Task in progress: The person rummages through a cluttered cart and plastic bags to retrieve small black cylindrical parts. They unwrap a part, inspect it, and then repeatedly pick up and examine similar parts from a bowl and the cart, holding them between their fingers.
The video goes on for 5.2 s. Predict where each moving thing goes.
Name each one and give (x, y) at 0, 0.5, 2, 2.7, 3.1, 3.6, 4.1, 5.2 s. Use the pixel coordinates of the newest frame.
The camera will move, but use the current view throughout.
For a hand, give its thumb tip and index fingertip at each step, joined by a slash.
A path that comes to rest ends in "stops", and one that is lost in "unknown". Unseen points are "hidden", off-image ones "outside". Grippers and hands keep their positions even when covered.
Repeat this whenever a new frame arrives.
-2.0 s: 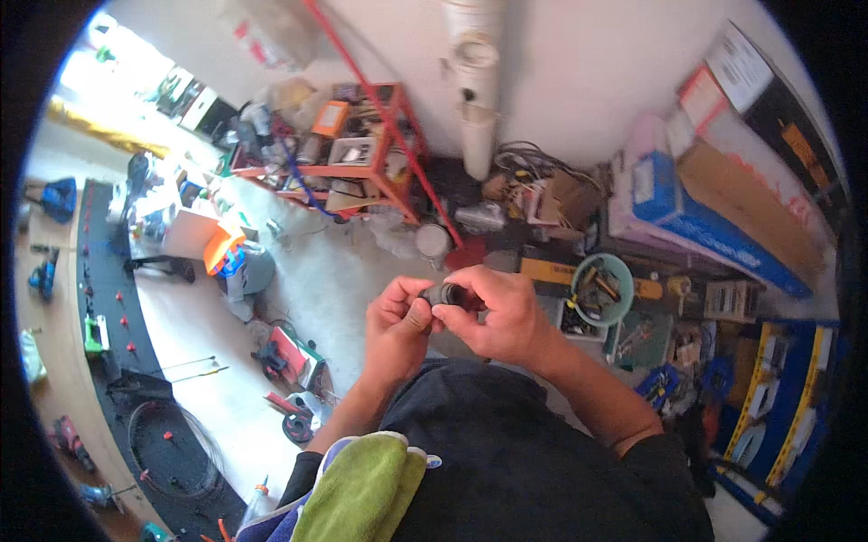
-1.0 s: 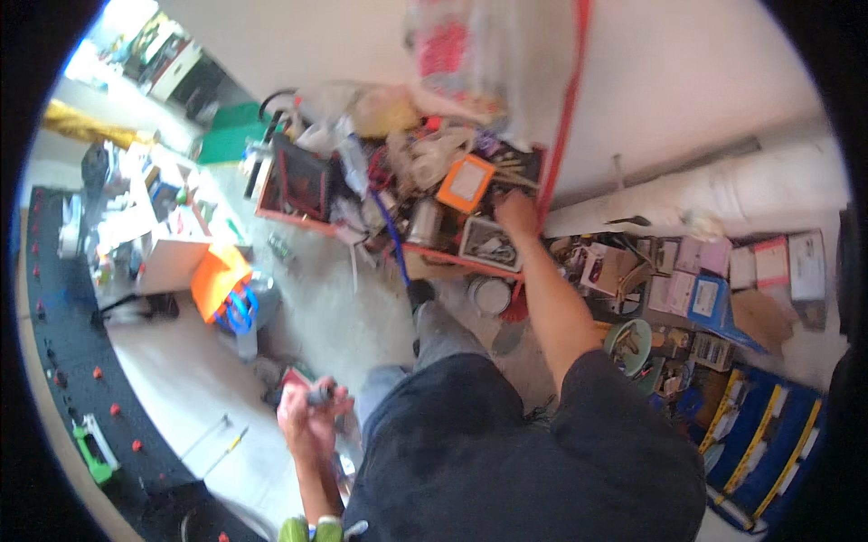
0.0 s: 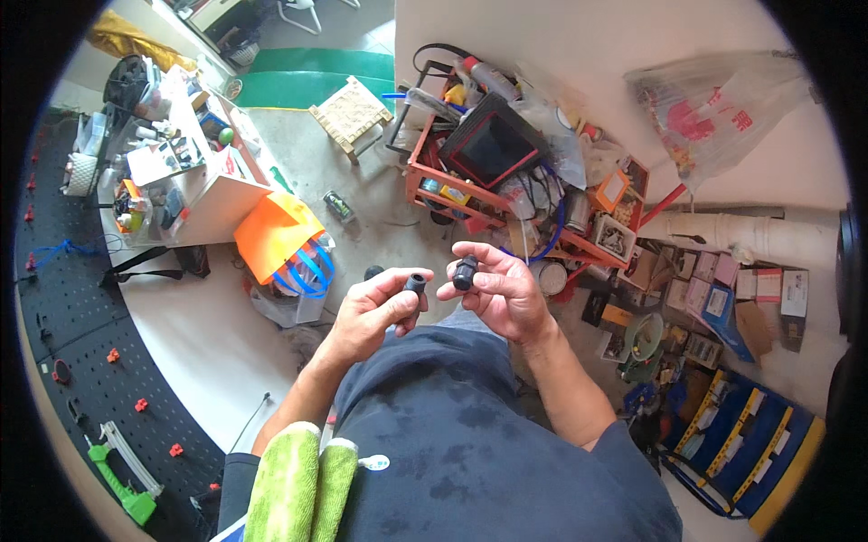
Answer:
black cylindrical hose fitting: (415, 286) (341, 302) (358, 320) (326, 324) (324, 311) (316, 316) (338, 323) (335, 334)
black plastic connector: (464, 274) (376, 296) (388, 318) (364, 319) (368, 316) (382, 319) (397, 322) hidden
black threaded cap: hidden hidden hidden (349, 317) (361, 315) (345, 319) (374, 322) (353, 334)
left hand: (414, 296)/(427, 275) (343, 317)/(359, 289) (357, 337)/(372, 303) (355, 327)/(357, 306) (351, 316)/(365, 310) (328, 324)/(357, 290) (352, 348)/(357, 303) (361, 355)/(336, 315)
right hand: (476, 276)/(457, 247) (375, 315)/(374, 273) (386, 342)/(385, 294) (364, 333)/(368, 314) (373, 322)/(368, 307) (385, 332)/(385, 311) (374, 333)/(372, 313) (355, 330)/(381, 339)

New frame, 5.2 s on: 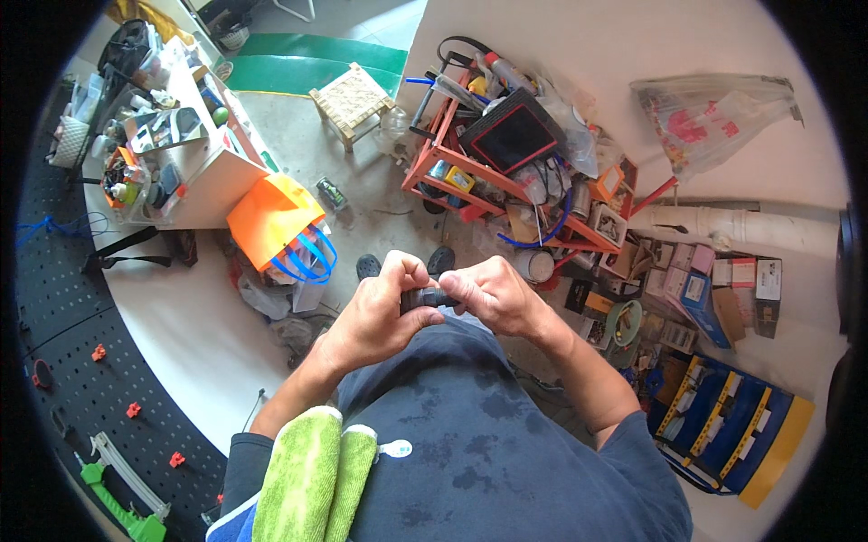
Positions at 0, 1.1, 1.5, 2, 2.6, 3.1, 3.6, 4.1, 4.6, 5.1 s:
black cylindrical hose fitting: (412, 298) (428, 287) (430, 275) (446, 280) (437, 283) stops
black plastic connector: hidden hidden (501, 286) (490, 298) (520, 294) hidden hidden hidden hidden hidden
black threaded cap: (433, 297) (455, 284) (454, 275) (469, 281) (451, 286) (455, 282) (459, 279) (461, 281) (450, 284) (453, 275)
left hand: (438, 320)/(417, 277) (450, 302)/(436, 264) (448, 297)/(434, 258) (449, 296)/(449, 259) (446, 302)/(443, 257) (449, 305)/(442, 265) (448, 302)/(435, 263) (443, 298)/(436, 256) (440, 300)/(437, 264) (445, 295)/(449, 251)
right hand: (441, 291)/(457, 302) (462, 288)/(466, 278) (468, 292)/(471, 271) (483, 251)/(474, 299) (487, 299)/(473, 263) (466, 288)/(469, 278) (463, 290)/(464, 273) (460, 296)/(462, 271) (455, 275)/(456, 281) (455, 269)/(460, 290)

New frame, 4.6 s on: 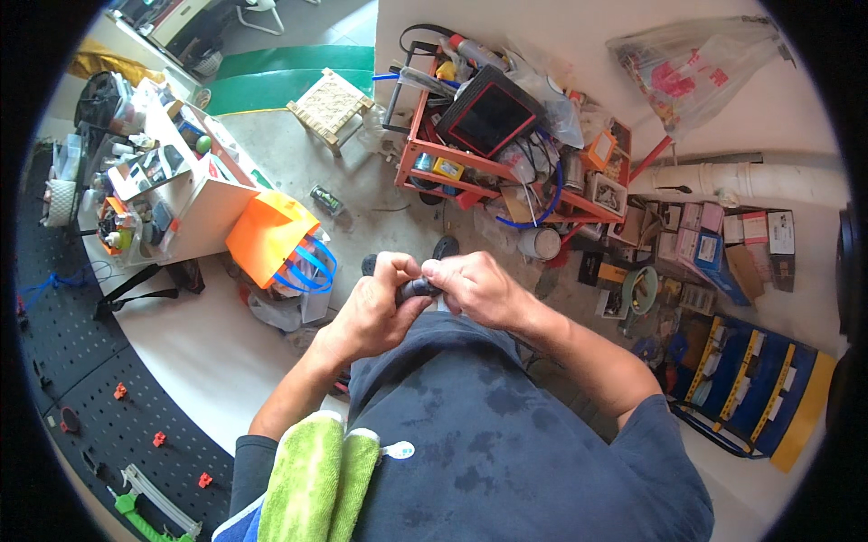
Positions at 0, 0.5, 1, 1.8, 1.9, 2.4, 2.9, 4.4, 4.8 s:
black cylindrical hose fitting: (408, 289) (413, 288) (408, 269) (416, 290) (398, 275) (388, 278) hidden (383, 276) (380, 278)
black threaded cap: (427, 286) (428, 276) (430, 266) (419, 289) (421, 281) (417, 274) hidden (412, 274) (444, 257)
left hand: (421, 302)/(411, 268) (424, 297)/(419, 253) (421, 280)/(415, 267) (394, 273)/(426, 270) (400, 279)/(412, 261) (408, 282)/(404, 268) (400, 273)/(408, 275) (391, 269)/(395, 266) (367, 258)/(385, 272)
right hand: (429, 276)/(433, 281) (427, 272)/(438, 291) (429, 269)/(433, 271) (415, 306)/(410, 275) (421, 300)/(417, 264) (419, 280)/(428, 293) (428, 291)/(412, 275) (419, 280)/(416, 272) (435, 276)/(435, 243)

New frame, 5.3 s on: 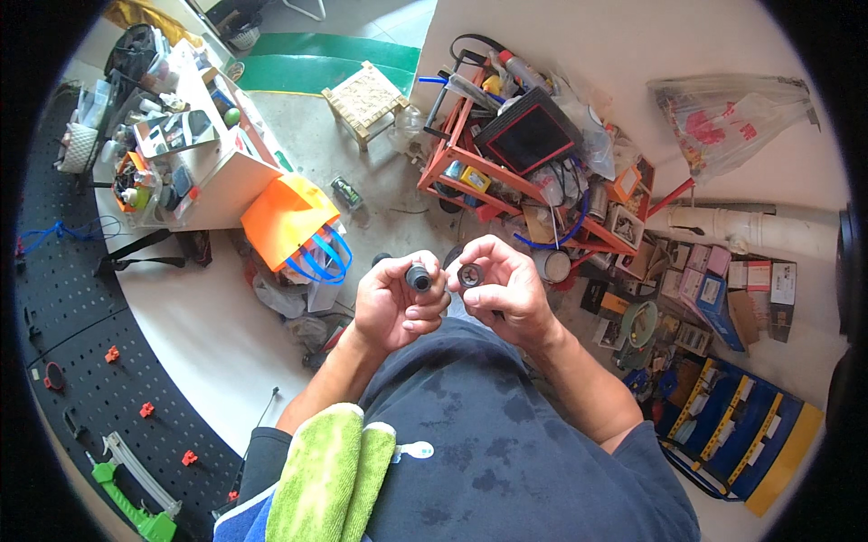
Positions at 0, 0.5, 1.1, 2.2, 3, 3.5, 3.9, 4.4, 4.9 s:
black cylindrical hose fitting: (418, 278) (413, 277) (438, 270) (503, 278) (650, 251) (660, 250) (658, 254) (670, 259) (675, 264)
black plastic connector: (498, 313) (495, 312) (497, 309) (565, 303) (674, 265) (674, 258) (672, 256) (681, 257) (682, 259)
black threaded cap: (471, 275) (463, 274) (469, 270) (558, 269) hidden hidden hidden hidden hidden
left hand: (404, 256)/(429, 273) (405, 256)/(425, 272) (416, 257)/(436, 255) (501, 273)/(501, 260) (651, 242)/(651, 246) (660, 240)/(659, 243) (659, 246)/(656, 247) (672, 251)/(668, 252) (677, 256)/(673, 259)
right hand: (468, 295)/(464, 256) (472, 292)/(451, 258) (478, 289)/(458, 256) (562, 279)/(547, 263) (672, 270)/(670, 257) (678, 257)/(673, 248) (675, 256)/(670, 245) (685, 254)/(680, 250) (687, 258)/(682, 253)

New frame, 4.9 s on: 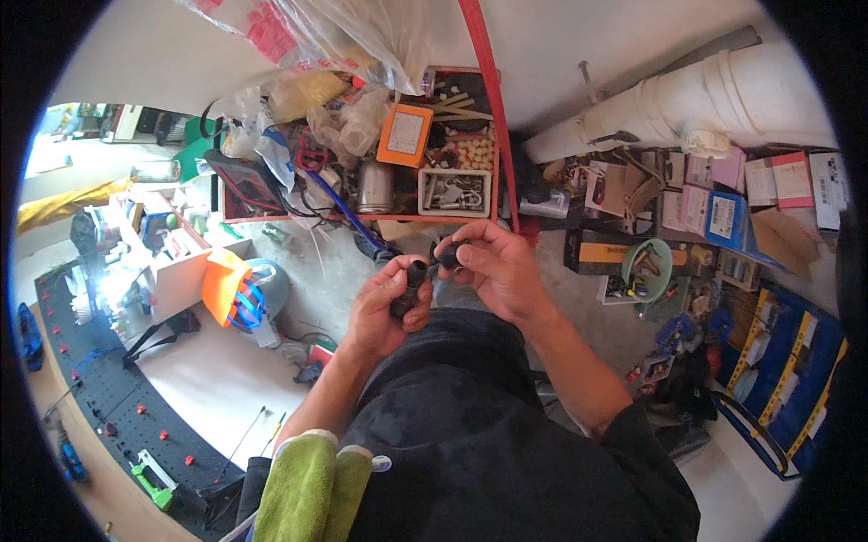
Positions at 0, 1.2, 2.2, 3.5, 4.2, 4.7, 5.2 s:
black cylindrical hose fitting: (414, 278) (377, 279) (362, 282) (363, 284) (379, 288) (392, 288) (332, 283)
black plastic connector: (450, 255) (422, 274) (431, 292) hidden hidden hidden (359, 292)
left hand: (395, 267)/(422, 264) (351, 272)/(394, 267) (343, 270)/(369, 273) (350, 275)/(373, 278) (364, 281)/(384, 283) (373, 275)/(391, 275) (322, 269)/(342, 267)
right hand: (464, 249)/(458, 238) (436, 268)/(424, 247) (439, 281)/(427, 273) (386, 308)/(392, 302) (393, 307)/(398, 304) (406, 293)/(397, 283) (359, 288)/(360, 279)

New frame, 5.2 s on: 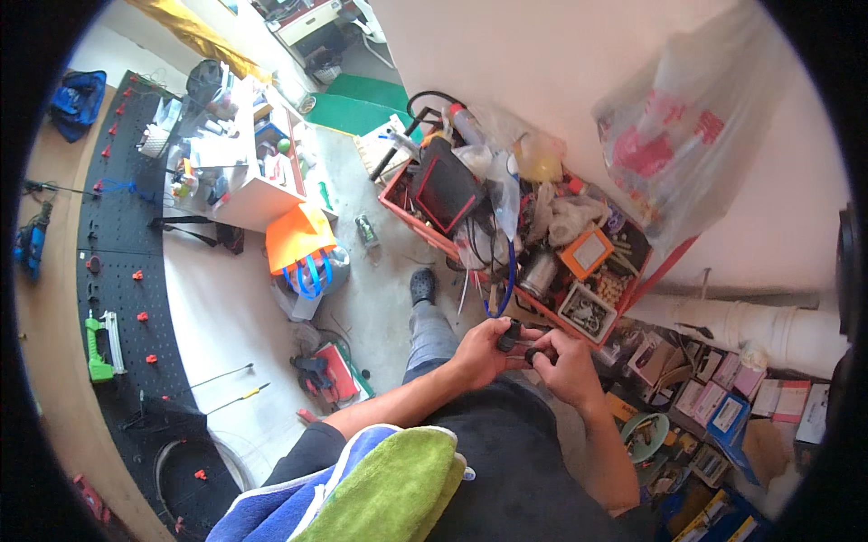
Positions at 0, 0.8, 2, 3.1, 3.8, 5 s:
black cylindrical hose fitting: (509, 336) (392, 253) (450, 290) (501, 342) (503, 348) (502, 351)
black plastic connector: (534, 356) (431, 246) hidden hidden hidden hidden
orange box with white label: (587, 252) (587, 252) (587, 252) (587, 252) (577, 234) (551, 207)
left hand: (508, 320)/(527, 329) (420, 232)/(424, 250) (448, 286)/(462, 290) (500, 339)/(507, 336) stops
right hand: (538, 355)/(540, 347) (423, 240)/(427, 232) (460, 287)/(460, 296) (589, 294)/(582, 297) (579, 239)/(582, 241) (560, 210)/(570, 213)

